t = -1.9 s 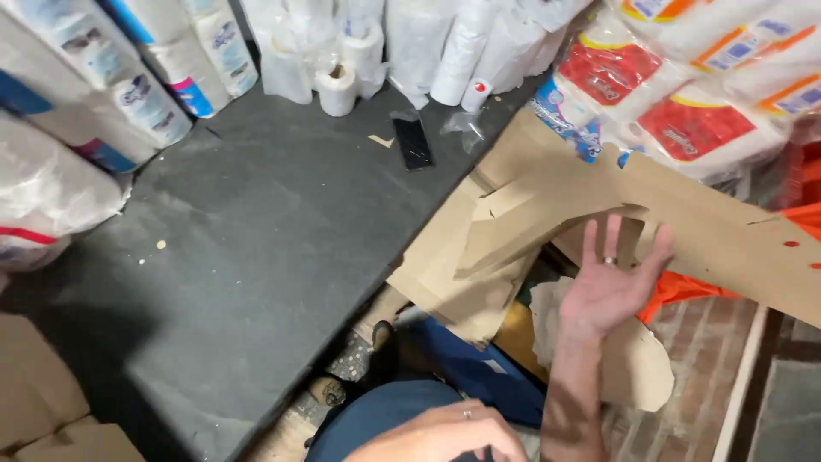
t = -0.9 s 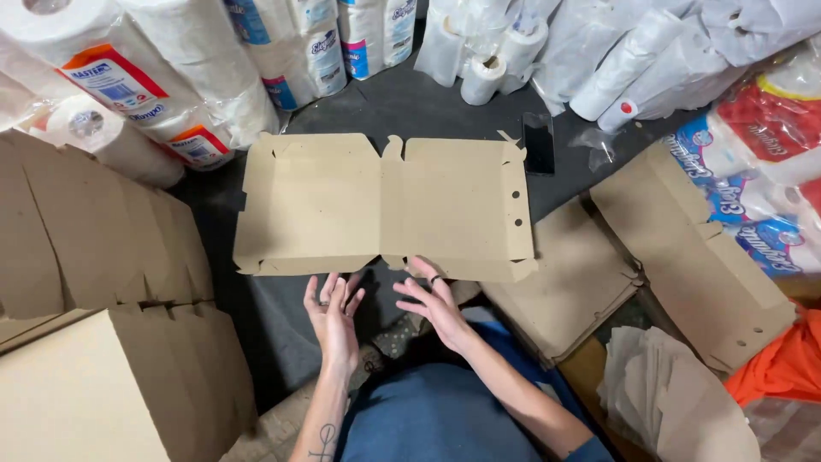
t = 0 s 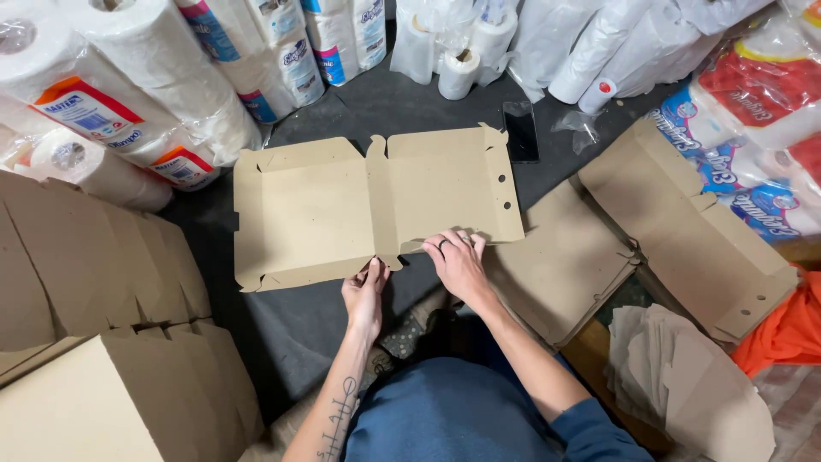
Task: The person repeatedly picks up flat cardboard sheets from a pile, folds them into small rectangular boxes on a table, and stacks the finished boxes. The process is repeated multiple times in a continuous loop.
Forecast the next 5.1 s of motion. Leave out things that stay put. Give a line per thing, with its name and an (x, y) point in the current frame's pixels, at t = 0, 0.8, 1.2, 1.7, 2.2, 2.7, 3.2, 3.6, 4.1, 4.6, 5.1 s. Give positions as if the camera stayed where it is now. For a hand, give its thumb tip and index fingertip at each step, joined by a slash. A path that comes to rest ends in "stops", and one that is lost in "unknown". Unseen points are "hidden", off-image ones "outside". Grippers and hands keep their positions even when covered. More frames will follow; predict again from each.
brown cardboard folding box: (381, 205) (384, 194) (384, 192) (385, 194) (387, 203) (423, 185) stops
left hand: (376, 262)/(372, 258) (405, 241)/(374, 232) (410, 242)/(386, 236) (402, 256)/(384, 250) (354, 299)/(319, 285) (344, 313)/(334, 294) (340, 311)/(344, 293) (326, 298)/(329, 293) (346, 280)/(342, 288) (360, 272)/(354, 277) (353, 293)/(352, 280)
right hand: (424, 246)/(427, 247) (424, 241)/(421, 241) (421, 243)/(417, 234) (423, 248)/(419, 243) (440, 246)/(432, 244) (474, 226)/(466, 223) (430, 284)/(406, 260) (385, 258)/(387, 258) (384, 254)/(384, 254) (385, 255)/(384, 257) (392, 269)/(386, 259)

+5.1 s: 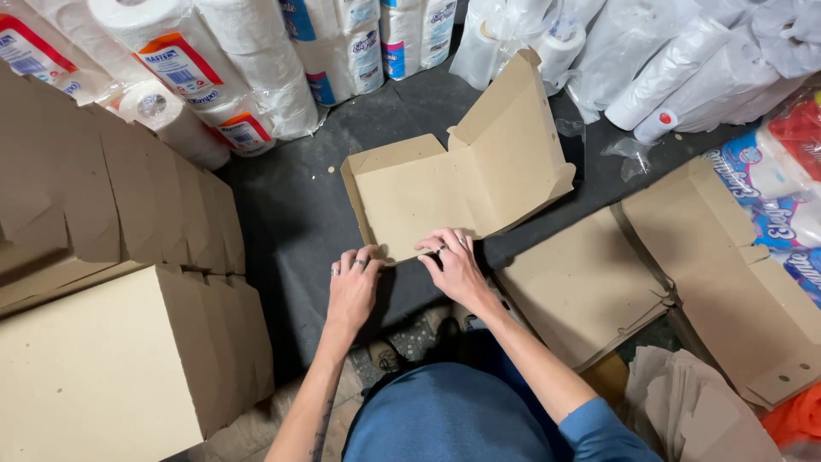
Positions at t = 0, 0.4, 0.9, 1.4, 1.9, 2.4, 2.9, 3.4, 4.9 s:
brown cardboard folding box: (462, 184) (458, 201) (429, 231) (389, 204) (357, 188) (351, 189) (350, 190) (369, 193) (402, 194)
left hand: (379, 278)/(380, 266) (432, 323)/(434, 314) (367, 284)/(395, 265) (414, 278)/(395, 267) (399, 243)/(384, 243) (398, 242)/(384, 242) (396, 244)/(383, 243) (389, 286)/(390, 245) (395, 258)/(391, 260)
right hand: (420, 262)/(416, 251) (451, 289)/(485, 263) (519, 269)/(517, 235) (472, 261)/(477, 248) (467, 252)/(468, 246) (466, 240)/(469, 239) (449, 238)/(453, 241) (484, 234)/(488, 233) (428, 250)/(432, 254)

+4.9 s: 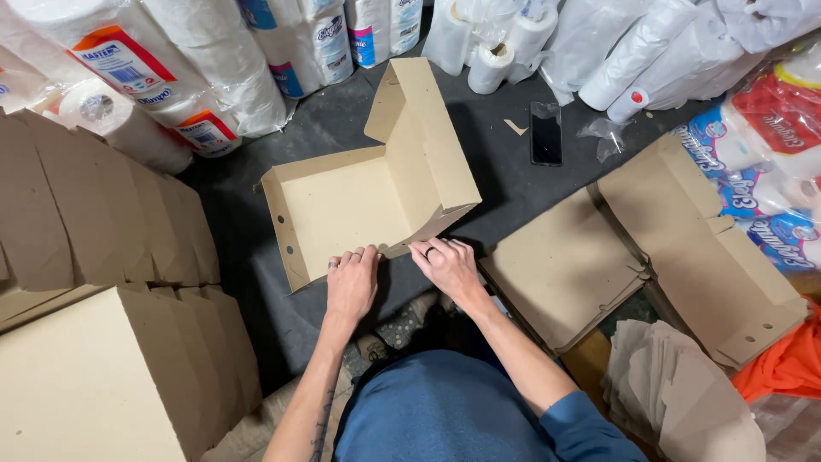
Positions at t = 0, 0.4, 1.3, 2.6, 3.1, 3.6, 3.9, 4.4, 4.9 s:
brown cardboard folding box: (382, 190) (371, 191) (384, 186) (381, 169) stops
left hand: (379, 256)/(375, 258) (380, 257)/(378, 257) (382, 308)/(391, 301) (360, 294)/(343, 271) (326, 283)/(333, 276) (338, 274)/(338, 273) (345, 274)/(347, 273) (354, 266)/(356, 263) (342, 284)/(355, 272)
right hand: (413, 246)/(417, 249) (406, 248)/(414, 255) (441, 241)/(437, 221) (421, 265)/(421, 267) (435, 259)/(433, 249) (434, 256)/(434, 253) (433, 257)/(433, 254) (433, 256)/(433, 252) (422, 232)/(427, 203)

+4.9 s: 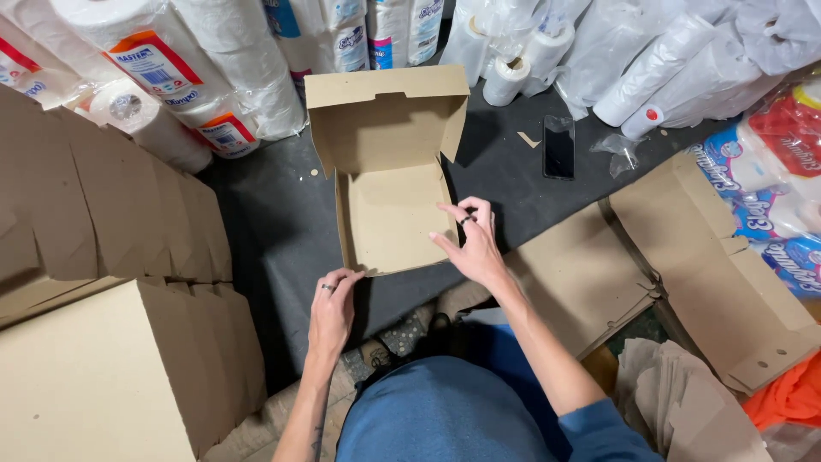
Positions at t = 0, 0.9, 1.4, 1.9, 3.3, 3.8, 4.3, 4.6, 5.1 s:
brown cardboard folding box: (391, 173) (402, 209) (392, 210) (394, 212) (395, 213) (399, 242) (235, 371) (43, 423) outside
left hand: (348, 287)/(362, 275) (345, 277)/(351, 265) (337, 252)/(340, 257) (348, 259)/(336, 258) (357, 259)/(348, 258) (336, 302)/(324, 283) (359, 354)/(342, 335) (352, 408)/(351, 395) (119, 411)/(4, 370)
right hand: (431, 239)/(436, 211) (461, 234)/(468, 207) (473, 229)/(470, 236) (463, 239)/(465, 234) (455, 248)/(460, 245) (450, 299)/(455, 253) (329, 398)/(290, 314) (195, 450)/(187, 322) (172, 453)/(190, 353)

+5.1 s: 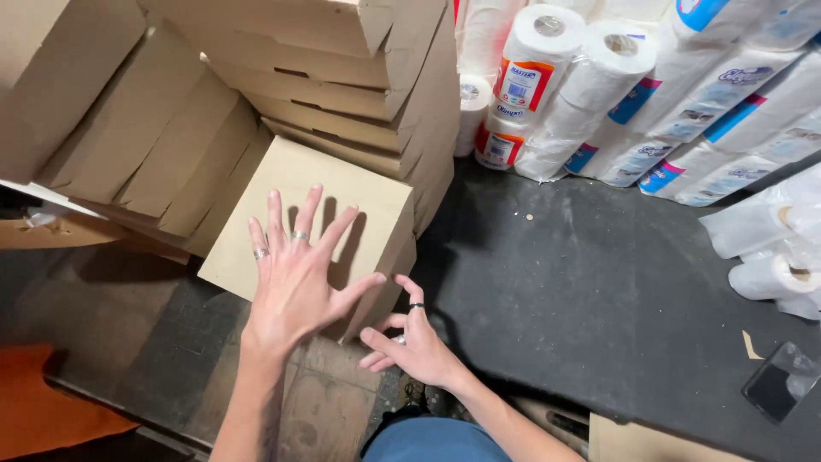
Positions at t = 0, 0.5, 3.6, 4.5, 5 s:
brown cardboard folding box: (312, 231) (321, 230) hidden (415, 223) (415, 223)
brown cardboard folding box: hidden hidden outside (623, 314) (578, 319)
left hand: (382, 278)/(356, 204) (377, 257)/(352, 198) unknown
right hand: (364, 327)/(401, 275) (426, 351)/(428, 329) outside (575, 314)/(564, 304) (520, 335)/(527, 320)

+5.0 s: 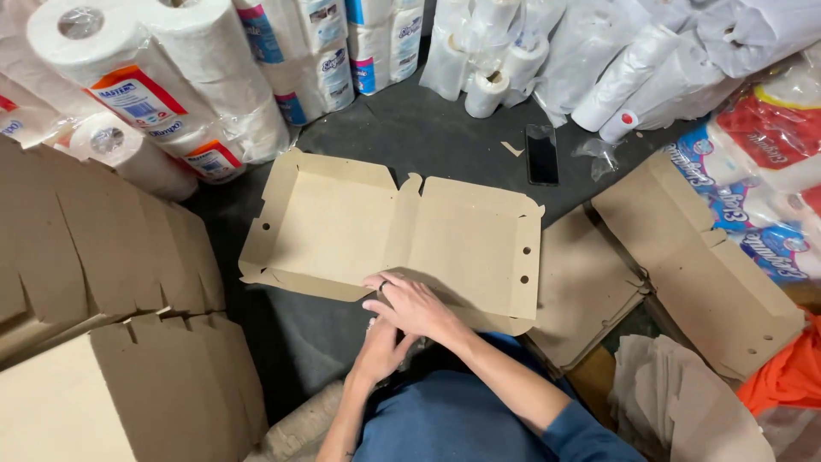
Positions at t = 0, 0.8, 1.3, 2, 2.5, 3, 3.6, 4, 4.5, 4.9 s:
brown cardboard folding box: (400, 244) (404, 232) (412, 228) (417, 227) (416, 222) (415, 205) (427, 202) (427, 197) stops
left hand: (418, 328)/(410, 336) (380, 289)/(382, 283) (409, 280)/(396, 273) (419, 283)/(395, 266) (416, 284)/(398, 273) (436, 307)/(435, 301) (345, 319)/(333, 294) (329, 313)/(334, 304) (337, 291)/(339, 288) (359, 279)/(352, 268)
right hand: (370, 304)/(367, 283) (447, 286)/(443, 285) (443, 284)/(439, 284) (441, 285)/(435, 278) (440, 284)/(436, 283) (445, 247)/(443, 257) (408, 302)/(394, 281) (385, 290)/(385, 274) (385, 262)/(386, 263) (384, 263)/(386, 264)

